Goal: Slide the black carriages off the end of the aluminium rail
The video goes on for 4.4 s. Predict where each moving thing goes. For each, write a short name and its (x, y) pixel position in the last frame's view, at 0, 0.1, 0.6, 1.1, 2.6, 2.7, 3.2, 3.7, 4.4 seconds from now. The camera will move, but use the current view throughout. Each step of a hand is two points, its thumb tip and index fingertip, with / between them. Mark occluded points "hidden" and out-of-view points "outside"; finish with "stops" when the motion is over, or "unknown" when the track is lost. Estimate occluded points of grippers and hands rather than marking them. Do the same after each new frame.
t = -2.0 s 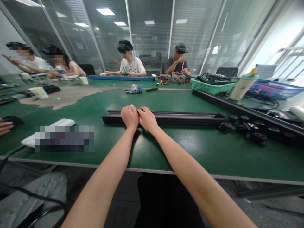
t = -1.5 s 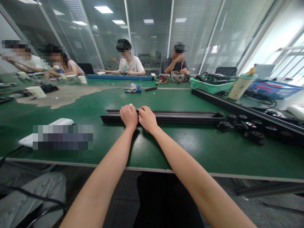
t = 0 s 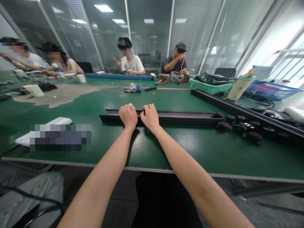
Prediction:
black carriage: (143, 112) (144, 112) (145, 112) (145, 112) (147, 111) (147, 111) (148, 111) stops
right hand: (144, 112)/(142, 111) (145, 112)/(142, 111) (146, 111)/(142, 111) (146, 111)/(142, 112) (147, 110)/(147, 110) (147, 110)/(147, 110) (147, 111)/(145, 112) (149, 111)/(147, 111) (152, 110)/(151, 109)

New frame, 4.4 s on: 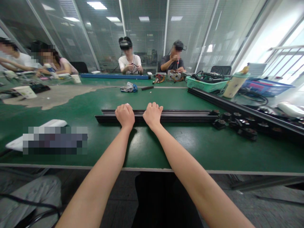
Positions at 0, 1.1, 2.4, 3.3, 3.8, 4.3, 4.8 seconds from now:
black carriage: (147, 111) (152, 112) (157, 112) (157, 112) (159, 112) stops
right hand: (149, 110)/(148, 108) (151, 111)/(148, 111) (156, 110)/(153, 111) (156, 112)/(154, 111) (159, 112)/(156, 111) stops

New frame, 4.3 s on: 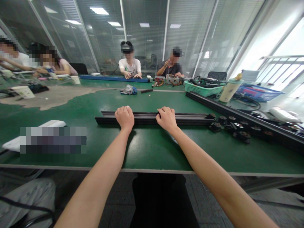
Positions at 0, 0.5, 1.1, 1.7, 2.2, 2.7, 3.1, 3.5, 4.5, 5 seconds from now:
black carriage: (159, 115) (159, 114) (160, 114) (161, 114) (161, 114) (161, 113) (163, 113) (164, 114) (167, 113) (169, 113)
right hand: (159, 114)/(157, 113) (158, 113)/(156, 113) (158, 114)/(157, 113) (159, 113)/(159, 113) (160, 113)/(160, 113) (161, 113)/(161, 113) (161, 113)/(162, 112) (161, 114)/(164, 111) (165, 113)/(168, 112) (166, 113)/(169, 112)

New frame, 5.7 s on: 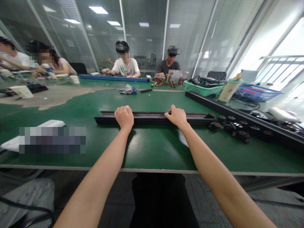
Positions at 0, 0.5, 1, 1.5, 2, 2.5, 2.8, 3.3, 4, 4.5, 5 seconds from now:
black carriage: (170, 113) (172, 113) (173, 113) (174, 112) (176, 112) (177, 112) (177, 112) (177, 112) (178, 112) (179, 112) (181, 112)
right hand: (168, 113)/(171, 112) (168, 112)/(172, 112) (168, 113)/(173, 112) (170, 112)/(174, 112) (171, 113)/(175, 112) (172, 113)/(176, 112) (172, 113)/(176, 112) (172, 113)/(177, 111) (173, 113)/(179, 111) (176, 113)/(181, 110) (177, 113)/(183, 110)

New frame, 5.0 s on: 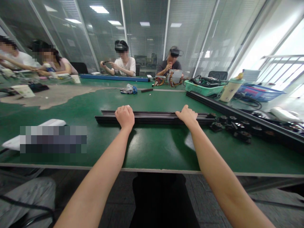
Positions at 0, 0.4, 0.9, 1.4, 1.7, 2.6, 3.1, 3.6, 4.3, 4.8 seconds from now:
black carriage: (182, 112) (183, 112) (183, 113) (184, 113) (184, 113) (186, 113) (188, 112) (189, 112) (191, 112) (192, 112)
right hand: (178, 113)/(185, 110) (178, 114)/(182, 111) (179, 114)/(181, 113) (179, 114)/(182, 112) (179, 113)/(181, 113) (181, 113)/(184, 113) (183, 113)/(186, 113) (185, 113)/(187, 113) stops

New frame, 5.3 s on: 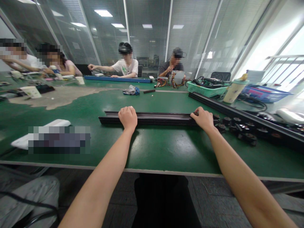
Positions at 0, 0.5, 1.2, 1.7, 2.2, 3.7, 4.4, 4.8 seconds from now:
black carriage: (197, 113) (198, 114) (199, 114) (201, 113) (202, 114) (206, 114) (207, 114) (208, 114)
right hand: (192, 114)/(195, 114) (194, 114)/(196, 114) (195, 114)/(198, 114) (196, 114)/(199, 114) (197, 114)/(200, 114) (201, 114)/(204, 114) (202, 114)/(205, 114) (204, 114)/(207, 114)

